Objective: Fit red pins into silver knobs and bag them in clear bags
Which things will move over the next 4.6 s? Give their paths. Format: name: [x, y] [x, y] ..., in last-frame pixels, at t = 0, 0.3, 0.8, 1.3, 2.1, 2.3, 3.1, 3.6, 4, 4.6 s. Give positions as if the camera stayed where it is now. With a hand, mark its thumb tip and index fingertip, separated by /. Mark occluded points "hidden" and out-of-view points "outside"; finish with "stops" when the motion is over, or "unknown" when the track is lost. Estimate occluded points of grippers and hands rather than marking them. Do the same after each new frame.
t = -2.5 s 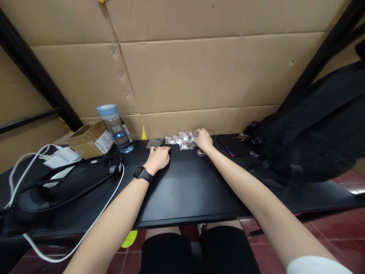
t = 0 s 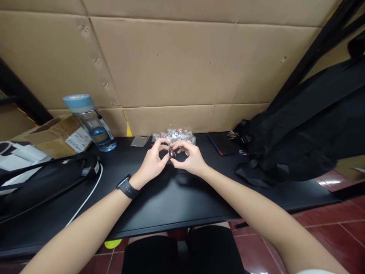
round silver knob: [172, 152] [171, 150] [172, 151] [173, 155] [173, 162] stops
round silver knob: hidden hidden hidden hidden [190, 152] [191, 152] [191, 155] [185, 149] [179, 148] [173, 151]
small red pin: [168, 152] hidden hidden hidden [173, 161] stops
small red pin: hidden hidden hidden hidden hidden hidden hidden [162, 150] [168, 150] [170, 151]
left hand: [171, 153]/[169, 143] [169, 152]/[167, 143] [170, 152]/[172, 146] [174, 159]/[175, 156] [151, 152]/[159, 147] [149, 152]/[158, 151] [155, 150]/[157, 154] [164, 150]/[163, 151] [168, 149]/[168, 151] [171, 151]/[172, 152]
right hand: [173, 160]/[173, 151] [172, 157]/[173, 151] [175, 151]/[175, 153] [175, 154]/[175, 156] [187, 159]/[183, 151] [191, 158]/[187, 150] [193, 162]/[186, 154] [189, 156]/[181, 148] [181, 156]/[176, 145] [175, 159]/[171, 147]

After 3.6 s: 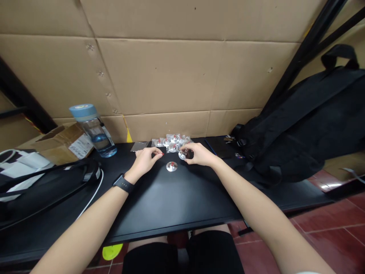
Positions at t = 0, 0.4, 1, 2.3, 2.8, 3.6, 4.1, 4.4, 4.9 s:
round silver knob: [172, 166] [172, 166] [172, 166] [172, 166] [172, 166] [172, 166] [171, 167] [171, 159] [171, 157]
round silver knob: [183, 154] [177, 153] [171, 156] [172, 154] [170, 157] [168, 161] [165, 160] stops
small red pin: [172, 165] [172, 165] [172, 165] [172, 165] hidden hidden hidden [174, 158] [174, 156]
small red pin: [161, 155] [167, 154] [169, 156] hidden hidden hidden hidden [164, 159] [164, 158]
left hand: [163, 154]/[162, 156] [167, 154]/[167, 156] [169, 156]/[170, 157] [171, 156]/[172, 157] [173, 164]/[172, 155] [170, 163]/[171, 164] [163, 159]/[164, 161] [163, 159]/[164, 161] [166, 158]/[165, 160]
right hand: [187, 160]/[179, 152] [179, 160]/[174, 150] [173, 164]/[170, 152] [174, 156]/[175, 159] [175, 157]/[175, 159] [173, 161]/[173, 160] [173, 165]/[172, 166] [174, 158]/[174, 161] [173, 157]/[173, 160]

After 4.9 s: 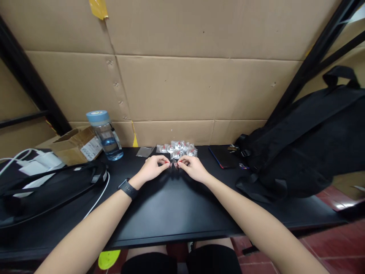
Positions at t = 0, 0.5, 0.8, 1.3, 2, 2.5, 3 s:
round silver knob: [176, 164] [176, 165] [176, 166] [178, 163] [184, 166] [188, 174] [184, 173]
round silver knob: [171, 164] [173, 164] [174, 165] [176, 163] [181, 166] [186, 174] [182, 173]
small red pin: [179, 163] [178, 164] [179, 164] [180, 165] [187, 165] [190, 173] hidden
empty clear plastic bag: [144, 151] [144, 151] [144, 151] [143, 151] [172, 170] stops
left hand: [171, 165]/[170, 166] [173, 164]/[172, 165] [173, 165]/[173, 167] [164, 155]/[162, 151] [171, 186]/[177, 181] [171, 190]/[180, 182] [171, 192]/[181, 182]
right hand: [178, 164]/[178, 166] [175, 163]/[178, 165] [175, 166]/[177, 162] [174, 171]/[177, 161] [181, 175]/[182, 167] [185, 186]/[188, 179] [181, 183]/[182, 176]

